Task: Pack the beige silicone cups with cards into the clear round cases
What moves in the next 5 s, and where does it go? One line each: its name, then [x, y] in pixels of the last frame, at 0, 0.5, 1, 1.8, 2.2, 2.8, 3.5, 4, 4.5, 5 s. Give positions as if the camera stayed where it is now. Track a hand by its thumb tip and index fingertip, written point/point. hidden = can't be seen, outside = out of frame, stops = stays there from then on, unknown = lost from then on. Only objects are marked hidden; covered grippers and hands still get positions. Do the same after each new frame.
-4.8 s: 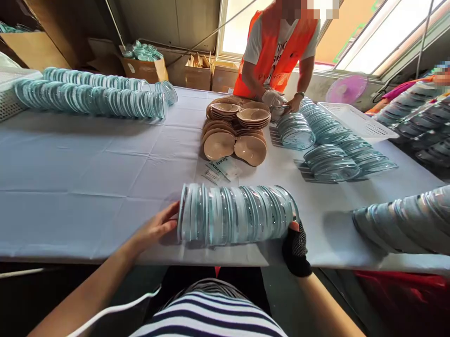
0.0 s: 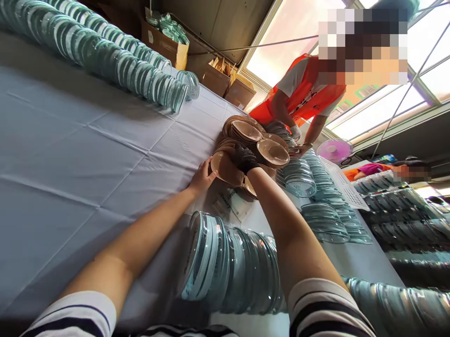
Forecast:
pair of beige silicone cups: hidden [250, 157] [286, 131] [241, 182] [244, 177] [244, 179] [264, 232] outside outside outside
left hand: [216, 171]/[213, 158] [216, 173]/[214, 159] [230, 168]/[230, 150] [212, 172]/[211, 156] [212, 173]/[211, 154] [211, 173]/[211, 155] [212, 165]/[202, 142] outside/[292, 325] outside outside

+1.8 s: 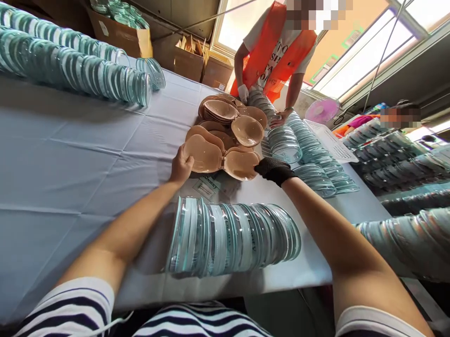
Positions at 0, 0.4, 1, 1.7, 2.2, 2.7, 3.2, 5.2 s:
pair of beige silicone cups: [223, 160] [225, 155] [225, 156] [238, 198] [271, 304] [262, 322] outside [223, 256]
left hand: [192, 157]/[188, 142] [192, 158]/[186, 140] [191, 159]/[187, 141] [187, 150]/[172, 129] [271, 277]/[248, 264] [262, 280]/[257, 295] [314, 329]/[298, 307] [255, 210]/[245, 215]
right hand: [247, 171]/[255, 178] [224, 192]/[217, 173] [233, 161]/[230, 159] unknown

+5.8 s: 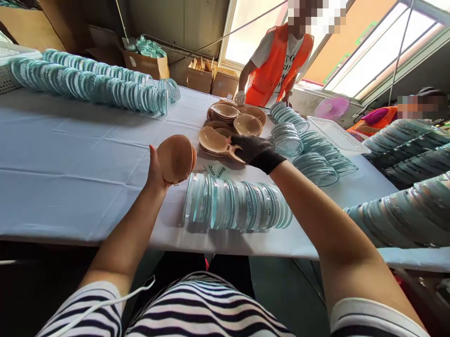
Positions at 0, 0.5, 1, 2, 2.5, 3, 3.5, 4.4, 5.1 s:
pair of beige silicone cups: [176, 158] [174, 160] [170, 161] hidden hidden hidden [302, 215] [281, 214] [274, 210]
white printed card: hidden [221, 171] [226, 149] hidden hidden hidden [296, 213] [277, 220] hidden
left hand: [152, 143]/[177, 144] [155, 154]/[168, 153] [149, 152]/[165, 149] unknown
right hand: [234, 150]/[229, 143] [223, 171]/[228, 172] [223, 147]/[233, 148] unknown

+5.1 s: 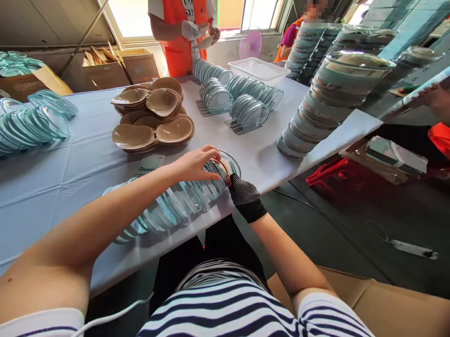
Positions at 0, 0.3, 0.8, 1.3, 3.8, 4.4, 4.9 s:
pair of beige silicone cups: [154, 132] [154, 132] [154, 132] [154, 132] [149, 222] [178, 223] [161, 235]
left hand: [219, 178]/[220, 164] [220, 175]/[221, 168] [223, 175]/[225, 172] [221, 176]/[224, 168] unknown
right hand: [230, 181]/[230, 181] [228, 183]/[227, 180] [228, 178]/[226, 182] [227, 178]/[222, 179] [147, 192]/[146, 192] [163, 181]/[164, 186] [167, 197]/[148, 187]

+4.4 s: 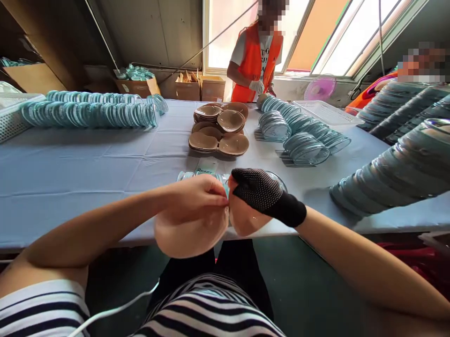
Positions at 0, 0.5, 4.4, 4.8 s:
row of clear round cases: [229, 183] [229, 183] [229, 183] [234, 204]
pair of beige silicone cups: [221, 220] [212, 221] [293, 193] [282, 211]
white printed card: hidden hidden [295, 201] [277, 212]
left hand: [227, 200]/[221, 208] [239, 191]/[241, 202] [254, 198]/[259, 192] [268, 197]/[264, 194]
right hand: [232, 181]/[230, 185] [237, 194]/[227, 180] [306, 209]/[305, 193] [292, 230]/[293, 215]

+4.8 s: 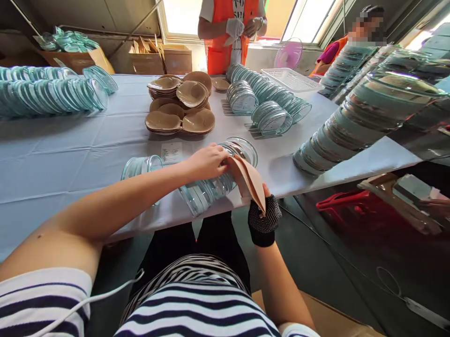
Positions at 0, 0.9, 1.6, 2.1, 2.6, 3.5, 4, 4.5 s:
pair of beige silicone cups: [247, 182] [236, 169] [228, 167] [226, 170] [227, 175] [221, 178] stops
white printed card: [243, 183] [236, 177] hidden hidden hidden hidden hidden hidden
left hand: [231, 170]/[227, 167] [227, 174]/[233, 158] [224, 175]/[231, 147] [224, 178]/[227, 168] [228, 173]/[225, 174] [135, 191]/[138, 158] [145, 130]/[149, 126] [162, 141]/[160, 129]
right hand: [256, 198]/[257, 184] [245, 184]/[240, 164] [238, 179]/[238, 176] [231, 182]/[234, 178] [226, 183]/[227, 182] [233, 165]/[243, 146] [192, 123]/[189, 110] [188, 129]/[186, 122]

